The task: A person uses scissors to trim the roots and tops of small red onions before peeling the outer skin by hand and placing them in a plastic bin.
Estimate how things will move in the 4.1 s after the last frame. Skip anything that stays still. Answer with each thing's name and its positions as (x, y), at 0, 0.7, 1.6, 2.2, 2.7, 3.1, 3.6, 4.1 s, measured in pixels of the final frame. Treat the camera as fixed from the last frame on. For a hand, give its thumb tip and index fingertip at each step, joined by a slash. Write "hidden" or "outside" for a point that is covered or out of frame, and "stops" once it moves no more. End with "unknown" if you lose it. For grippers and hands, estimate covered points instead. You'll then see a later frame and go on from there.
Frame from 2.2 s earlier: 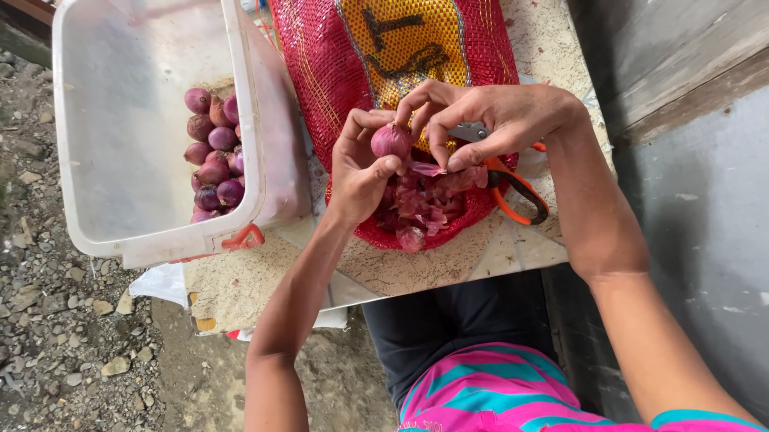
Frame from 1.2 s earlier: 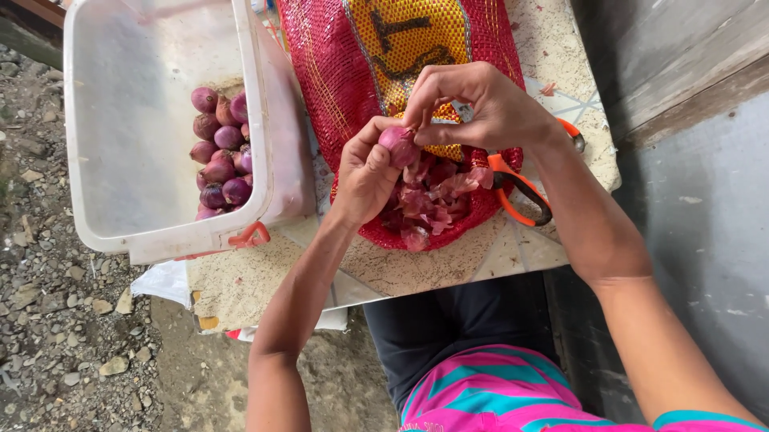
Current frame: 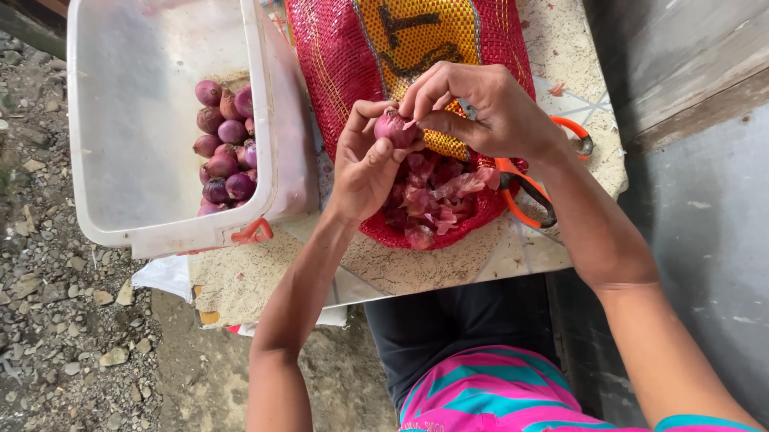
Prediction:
left hand: (386, 142)/(389, 111) (378, 137)/(378, 110) (415, 149)/(393, 122) (415, 152)/(390, 123) (413, 150)/(391, 123) (411, 152)/(392, 125) (395, 147)/(390, 108) (388, 159)/(383, 114)
right hand: (416, 121)/(418, 116) (427, 137)/(429, 135) (414, 114)/(408, 115) (418, 122)/(410, 118) (414, 121)/(420, 122) (420, 114)/(424, 117) (428, 115)/(423, 117) (436, 126)/(432, 126)

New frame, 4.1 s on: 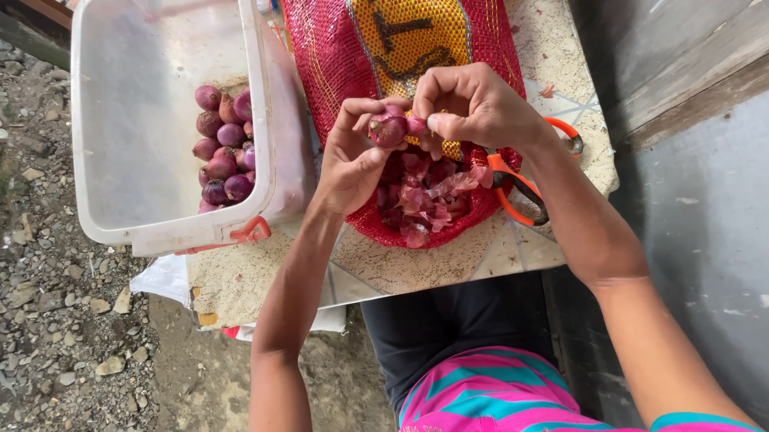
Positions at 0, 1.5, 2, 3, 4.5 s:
small red onion: (388, 128) (401, 138) (411, 138) (408, 139) (391, 127)
left hand: (384, 154)/(379, 111) (393, 149)/(404, 119) (420, 154)/(408, 123) (419, 155)/(404, 127) (397, 142)/(384, 115)
right hand: (430, 123)/(427, 123) (428, 149)/(426, 144) (422, 126)/(416, 125) (422, 129)/(421, 128) (407, 135)/(408, 121)

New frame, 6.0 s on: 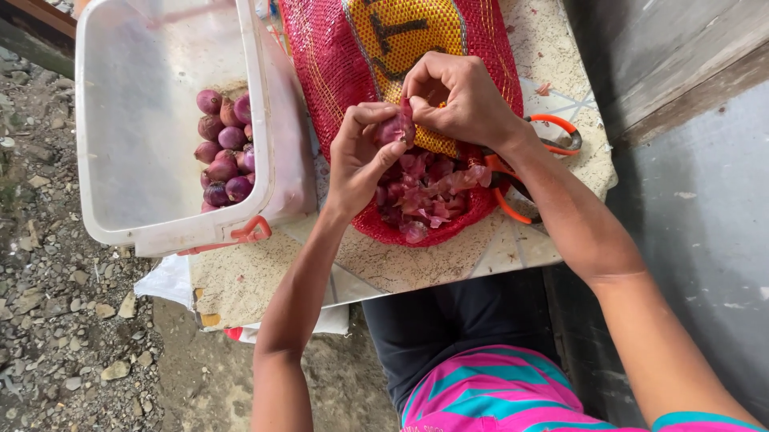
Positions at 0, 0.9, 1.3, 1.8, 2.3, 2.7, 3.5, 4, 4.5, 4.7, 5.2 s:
small red onion: (392, 130) (361, 115) (374, 116) (377, 113) (374, 112) (379, 117) (385, 120) (383, 117) (381, 121) stops
left hand: (401, 145)/(390, 116) (364, 118)/(363, 82) (388, 133)/(367, 97) (386, 130)/(375, 90) (374, 126)/(371, 89) (380, 130)/(380, 92) (396, 139)/(380, 99) (398, 137)/(376, 91) (398, 134)/(375, 101) (397, 135)/(376, 105) (400, 144)/(381, 102)
right hand: (416, 98)/(410, 99) (418, 100)/(417, 101) (393, 125)/(394, 103) (394, 128)/(398, 118) (399, 129)/(390, 117) (391, 145)/(392, 125) (407, 115)/(397, 113) (396, 123)/(390, 99) (398, 118)/(390, 116) (398, 114)/(395, 113) (411, 114)/(406, 114)

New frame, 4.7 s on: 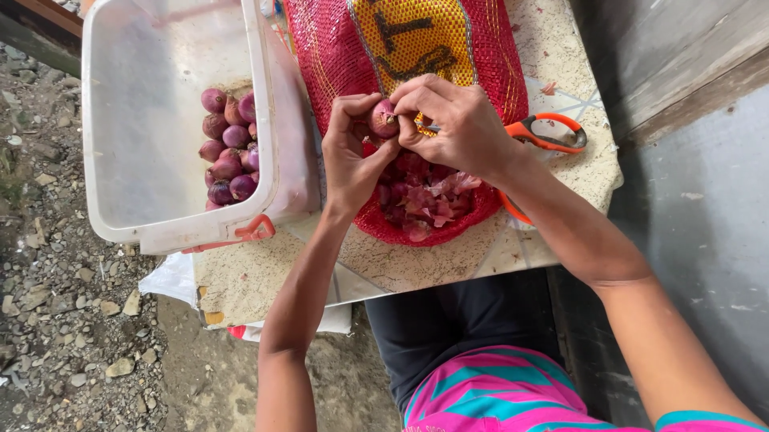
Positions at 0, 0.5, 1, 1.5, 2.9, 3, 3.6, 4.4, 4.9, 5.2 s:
small red onion: (384, 119) (390, 121) (395, 129) (390, 123) (373, 107) (372, 108) (376, 119) (384, 132) (363, 113) (361, 111)
left hand: (400, 133)/(379, 103) (403, 142)/(384, 100) (390, 154)/(393, 104) (395, 143)/(386, 104) (357, 116)/(371, 86) (358, 116)/(367, 90) (367, 124)/(364, 112) (401, 153)/(380, 116) (353, 119)/(364, 78) (348, 116)/(365, 74)
right hand: (401, 112)/(398, 111) (414, 112)/(409, 112) (435, 102)/(427, 105) (427, 112)/(420, 110) (401, 121)/(393, 108) (397, 138)/(388, 124) (390, 154)/(381, 108) (437, 74)/(428, 70) (538, 180)/(552, 137) (529, 159)/(534, 123)

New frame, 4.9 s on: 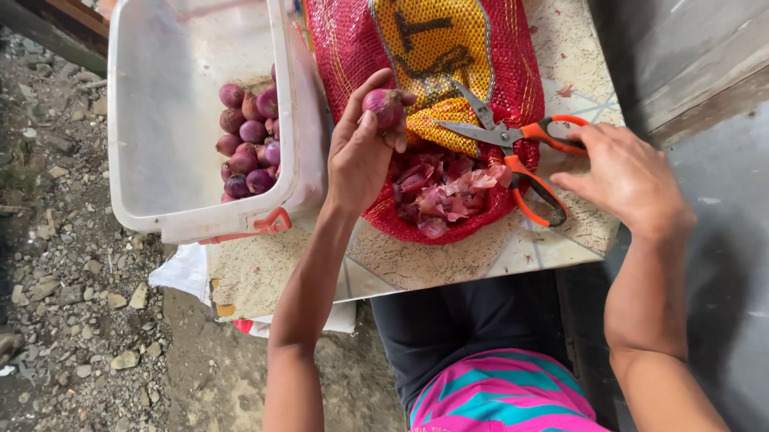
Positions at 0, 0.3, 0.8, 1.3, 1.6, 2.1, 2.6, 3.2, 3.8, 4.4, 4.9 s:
small red onion: (383, 109) (381, 108) (387, 107) (383, 107) (410, 140) (414, 144) (412, 141) (410, 143) (415, 139) stops
orange-handled scissors: (500, 136) (500, 136) (503, 133) (519, 117) (479, 145) (477, 146) (480, 146) (484, 144) (484, 145) (501, 130) (485, 140)
left hand: (373, 115)/(385, 75) (368, 112)/(386, 71) (376, 116)/(385, 91) (370, 117)/(380, 91) (394, 123)/(422, 123) (395, 130)/(425, 132) (390, 130)/(424, 135) (393, 127)/(420, 135) (399, 137)/(417, 126) (406, 154)/(409, 119) (416, 160)/(397, 122)
right hand: (554, 181)/(569, 138) (545, 160)/(551, 125) (528, 193)/(549, 146) (504, 144)/(530, 116) (474, 168)/(505, 121) (472, 166)/(507, 126) (487, 137)/(529, 135) (512, 121)/(544, 141) (497, 139)/(521, 128) (489, 141)/(534, 125) (475, 159)/(522, 129)

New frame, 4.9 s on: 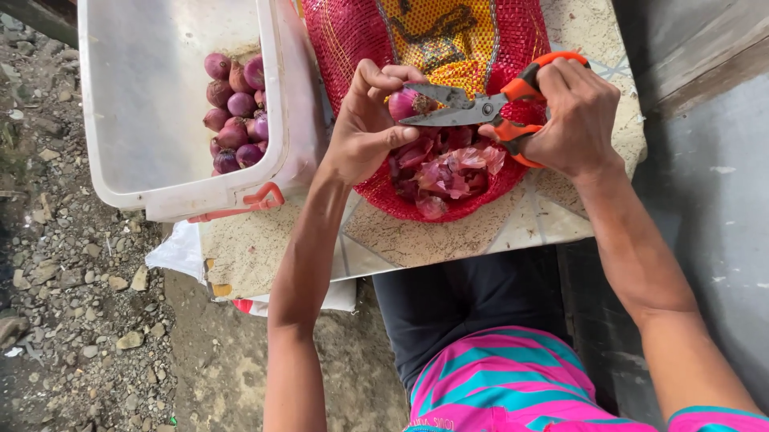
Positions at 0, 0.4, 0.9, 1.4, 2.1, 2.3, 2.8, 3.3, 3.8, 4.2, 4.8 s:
small red onion: (408, 106) (404, 102) (402, 95) (399, 93) (408, 99) (407, 96) (401, 88) (412, 104) (402, 104) (397, 102) (406, 116)
orange-handled scissors: (488, 109) (485, 108) (486, 103) (485, 105) (486, 105) (487, 106) (499, 97) (488, 115) (491, 111) (491, 113) (487, 124)
left hand: (414, 133)/(393, 91) (418, 130)/(383, 91) (420, 122)/(379, 90) (415, 119)/(376, 86) (423, 124)/(386, 91) (422, 125)/(384, 92) (408, 116)/(384, 76) (393, 98)/(425, 98) (376, 94)/(401, 102) (370, 88)/(406, 95) (383, 99)/(418, 114)
right hand: (477, 131)/(527, 98) (487, 109)/(537, 107) (486, 109)/(535, 104) (509, 97)/(516, 99) (475, 121)/(519, 96) (512, 99)/(537, 108) (490, 120)/(527, 88) (490, 124)/(536, 105) (504, 105)/(553, 117) (491, 128)/(546, 108) (499, 119)/(551, 116)

